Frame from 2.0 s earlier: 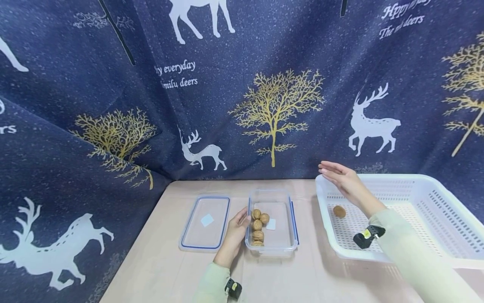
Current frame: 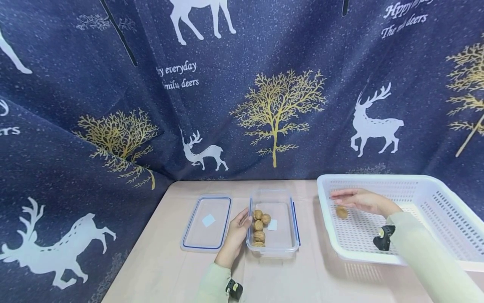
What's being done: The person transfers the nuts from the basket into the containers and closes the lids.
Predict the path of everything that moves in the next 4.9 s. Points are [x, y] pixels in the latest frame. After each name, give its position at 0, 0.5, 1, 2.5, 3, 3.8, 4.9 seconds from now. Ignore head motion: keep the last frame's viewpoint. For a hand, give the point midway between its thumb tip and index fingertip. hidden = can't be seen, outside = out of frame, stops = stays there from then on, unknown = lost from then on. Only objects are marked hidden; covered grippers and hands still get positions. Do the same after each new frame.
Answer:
brown walnut: [342, 212] [342, 212] [341, 211] [342, 198] [339, 191] [335, 183] [324, 176]
right hand: [337, 200] [342, 205] [342, 210] [345, 198] [343, 190] [338, 182] [328, 175]

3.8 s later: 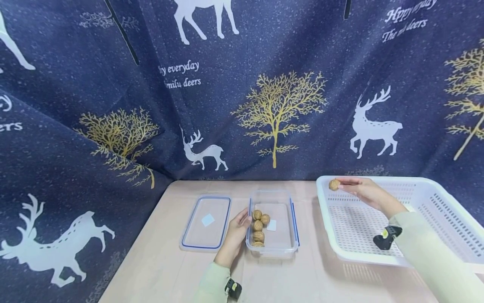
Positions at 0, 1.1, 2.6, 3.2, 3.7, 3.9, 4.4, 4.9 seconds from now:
brown walnut: [334, 184] [324, 177] [288, 186] [273, 199] [267, 211] [266, 216] [264, 220] [264, 224]
right hand: [338, 184] [328, 176] [293, 185] [276, 198] [270, 211] [268, 215] [265, 223] [266, 225]

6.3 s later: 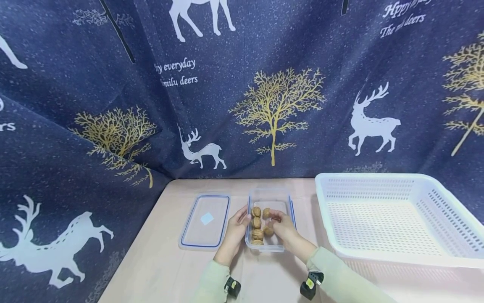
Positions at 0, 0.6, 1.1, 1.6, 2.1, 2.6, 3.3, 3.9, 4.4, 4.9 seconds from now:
clear plastic lid with blue rim: [206, 221] [206, 221] [206, 221] [206, 221] [206, 221] [207, 221] [207, 221] [208, 219] [208, 208] [214, 200]
left hand: [247, 212] [240, 207] [227, 202] [210, 201] [195, 207] [185, 215] [187, 219] [187, 216] [186, 208] [191, 200]
right hand: [268, 220] [264, 213] [252, 208] [235, 208] [220, 216] [222, 225] [218, 227] [219, 223] [221, 215] [229, 208]

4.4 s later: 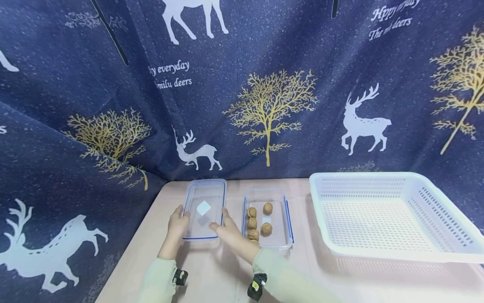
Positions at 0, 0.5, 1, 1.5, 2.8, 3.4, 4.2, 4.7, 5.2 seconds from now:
clear plastic lid with blue rim: [203, 209] [209, 201] [224, 195] [237, 191] [256, 183] [258, 195] [259, 208] [262, 212] [264, 214]
left hand: [181, 209] [186, 202] [202, 195] [214, 191] [231, 189] [228, 194] [235, 200] [241, 204] [244, 206]
right hand: [216, 216] [224, 209] [243, 203] [258, 196] [284, 178] [285, 187] [280, 197] [282, 202] [283, 205]

